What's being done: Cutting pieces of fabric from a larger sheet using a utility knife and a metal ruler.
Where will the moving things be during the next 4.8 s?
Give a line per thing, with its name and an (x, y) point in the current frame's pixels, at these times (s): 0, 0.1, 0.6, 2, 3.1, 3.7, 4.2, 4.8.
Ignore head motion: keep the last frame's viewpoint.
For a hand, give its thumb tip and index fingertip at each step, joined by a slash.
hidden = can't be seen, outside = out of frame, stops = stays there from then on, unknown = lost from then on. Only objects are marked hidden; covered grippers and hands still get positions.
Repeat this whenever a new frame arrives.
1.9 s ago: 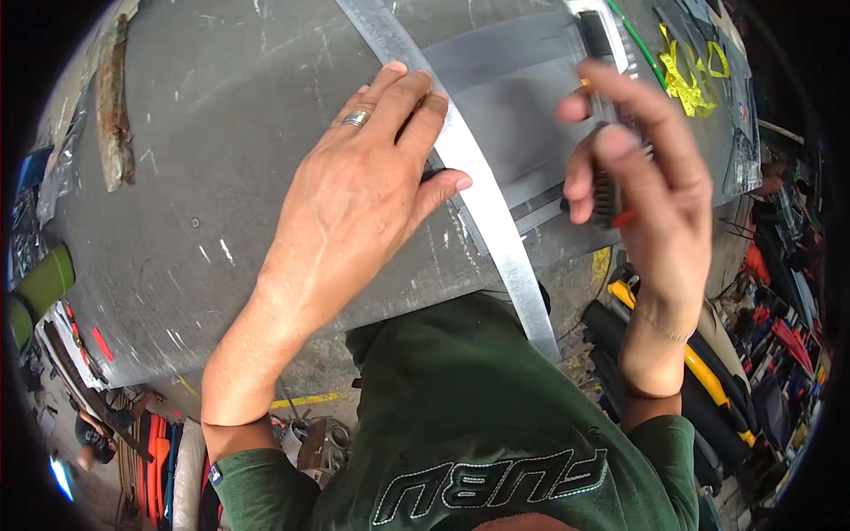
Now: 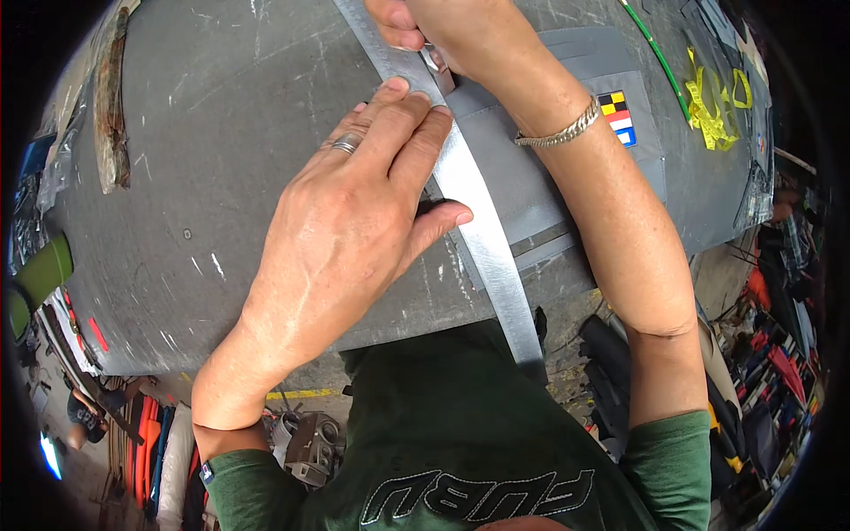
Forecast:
long metal ruler: (461, 173) (460, 172) (464, 177) (514, 74) (606, 19) stops
red and silver utility knife: (437, 64) (435, 67) (435, 76) (641, 301) (714, 173) stops
gray fabric panel with flag patch: (531, 173) (529, 172) (529, 176) (532, 148) (427, 221) (431, 199) (469, 221) (467, 217)
thin dark gray fabric strip: hidden hidden hidden hidden (364, 125) (423, 109) (567, 93) (685, 210)
left hand: (460, 214)/(450, 120) (459, 216)/(449, 121) (461, 215)/(451, 121) (452, 173)/(361, 32) (351, 127)/(326, 99) (345, 117)/(342, 79) (497, 148)/(501, 62) (506, 165)/(501, 81)
right hand: outside outside outside (616, 285)/(642, 281) (406, 162)/(398, 122) (546, 78)/(539, 79) (638, 120)/(624, 100) (736, 179)/(720, 166)

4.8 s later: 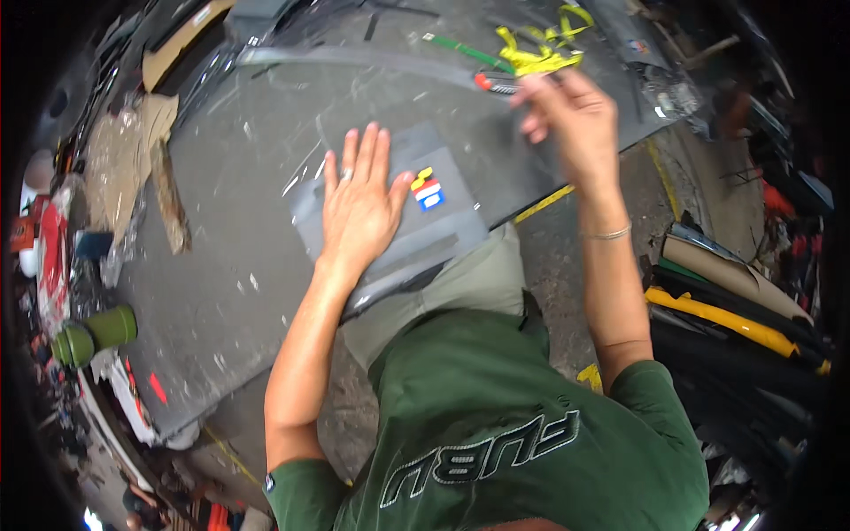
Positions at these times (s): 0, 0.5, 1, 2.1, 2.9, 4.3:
red and silver utility knife: (502, 84) (502, 84) (507, 87) (437, 186) (426, 174) (514, 263)
gray fabric panel with flag patch: (405, 219) (399, 220) (390, 220) (384, 221) (385, 222) (433, 246)
left hand: (414, 176)/(388, 131) (407, 184)/(373, 141) (395, 143)/(397, 126) (380, 125)/(370, 132) (383, 127)/(374, 129) (358, 265)/(345, 227)
right hand: (531, 77)/(524, 82) outside (516, 88)/(517, 55) (456, 205)/(445, 156) (436, 187)/(431, 145) (504, 270)/(515, 266)

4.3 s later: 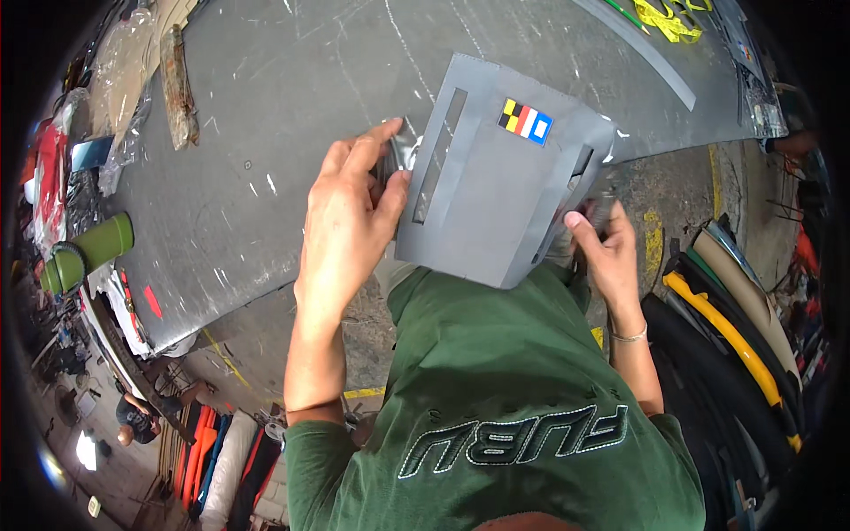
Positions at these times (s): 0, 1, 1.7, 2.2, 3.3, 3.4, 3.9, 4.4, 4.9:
red and silver utility knife: (594, 219) (703, 104) (661, 182) (585, 210) (585, 214) (586, 215) (591, 208) (606, 198) (632, 65)
gray fabric panel with flag patch: (502, 173) (502, 141) (449, 135) (471, 124) (475, 135) (477, 135) (467, 124) (466, 125) (455, 116)
left hand: (410, 178)/(401, 128) (412, 175)/(393, 146) (373, 182)/(357, 146) (485, 223)/(483, 205) (523, 206)/(510, 203) (521, 204)/(505, 201) (380, 161)/(378, 177) (268, 210)/(282, 237) (300, 191)/(281, 173)
right hand: (570, 219)/(580, 217) (696, 90)/(690, 71) (630, 174)/(627, 180) (540, 211)/(565, 213) (531, 216)/(558, 218) (535, 215)/(560, 217) (545, 202)/(556, 204) (564, 186)/(573, 176) (628, 80)/(646, 51)

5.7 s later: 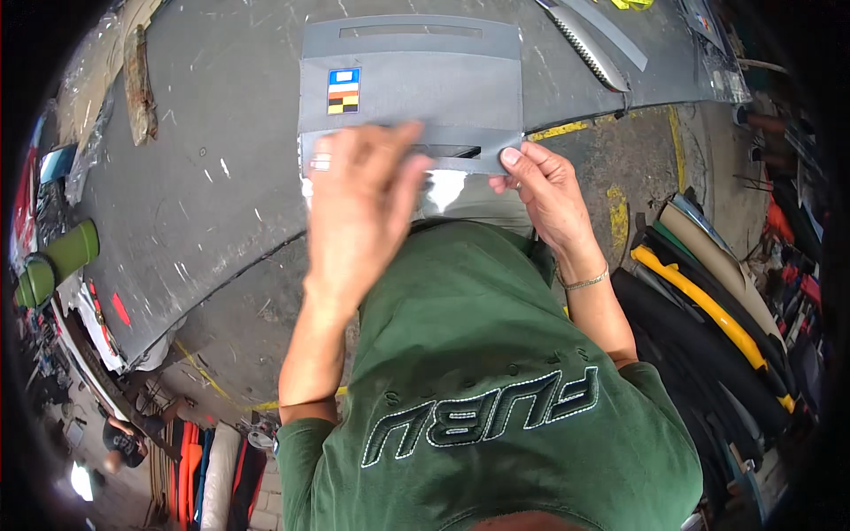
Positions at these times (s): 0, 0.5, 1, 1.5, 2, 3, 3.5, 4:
gray fabric panel with flag patch: (412, 93) (413, 94) (410, 98) (413, 99) (407, 102) (526, 91) (597, 41) hidden
left hand: (435, 177)/(415, 129) (462, 188)/(465, 167) (468, 169)/(462, 163) (313, 164)/(311, 171) (275, 164)/(269, 163) (522, 48)/(494, 19) (441, 41)/outside (283, 176)/(264, 164)
right hand: (508, 152)/(494, 158) (501, 157)/(486, 163) (490, 167)/(477, 171) (504, 160)/(491, 158) (511, 159)/(508, 148) (685, 184)/(667, 110) (661, 129)/(659, 111) unknown

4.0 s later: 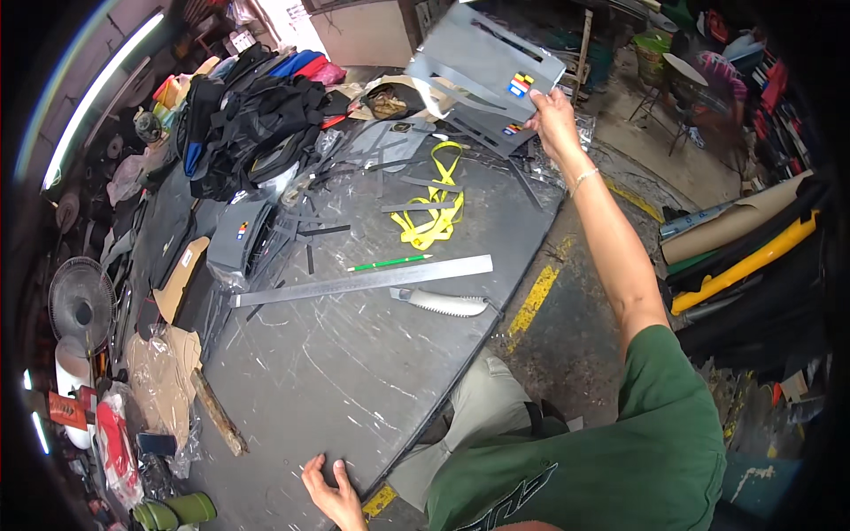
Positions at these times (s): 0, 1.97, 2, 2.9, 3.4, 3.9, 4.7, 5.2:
long metal ruler: (361, 281) (361, 281) (361, 281) (332, 298) (333, 324) (349, 328) (370, 380) (387, 387)
red and silver utility knife: (442, 303) (431, 296) (431, 295) (453, 271) (464, 326) (501, 322) (487, 378) (512, 421)
gray fabric panel with flag patch: (485, 66) (505, 127) stops
gray fabric panel with flag patch: (239, 234) (240, 231) (239, 231) (303, 413) (339, 419) (345, 419) (355, 409) (363, 412)
left hand: (342, 466)/(327, 462) (264, 241)/(248, 241) (267, 241)/(251, 241) (351, 435)/(327, 411) (375, 420)/(327, 381) (381, 423)/(324, 378) (395, 403)/(331, 362) (379, 388)/(326, 354)
right hand: (536, 88)/(536, 90) (439, 310)/(445, 283) (441, 309)/(447, 282) (455, 271)/(465, 252) (477, 325)/(485, 307) (506, 334)/(527, 311) (486, 391)/(494, 383) (504, 428)/(500, 412)

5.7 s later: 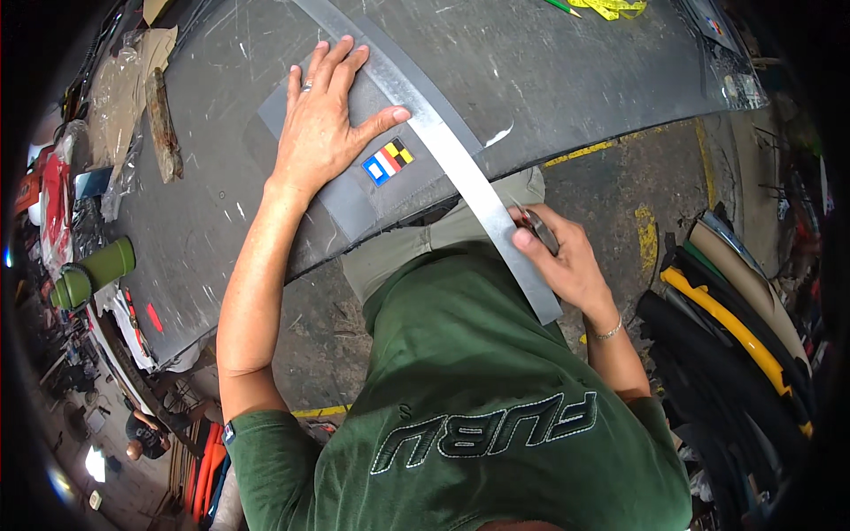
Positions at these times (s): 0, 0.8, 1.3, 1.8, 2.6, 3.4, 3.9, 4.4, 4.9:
long metal ruler: (432, 133) (424, 121) (424, 126) (425, 130) (429, 134) (430, 142) (428, 138) (521, 106) (432, 144)
red and silver utility knife: (537, 228) (516, 220) (510, 209) (498, 234) (513, 208) (515, 189) (492, 214) (589, 150) (511, 207)
left hand: (411, 121)/(365, 50) (415, 111)/(367, 49) (405, 112)/(349, 49) (400, 106)/(349, 42) (403, 108)/(357, 47) (409, 122)/(357, 49) (401, 109)/(350, 47) (353, 86)/(331, 36) (364, 93)/(344, 47)
right hand: (516, 236)/(518, 217) (494, 224)/(501, 201) (481, 215)/(485, 216) (492, 241)/(490, 195) (484, 217)/(486, 218) (489, 192)/(481, 204) (485, 216)/(484, 202) (577, 150)/(534, 153) (485, 208)/(489, 206)

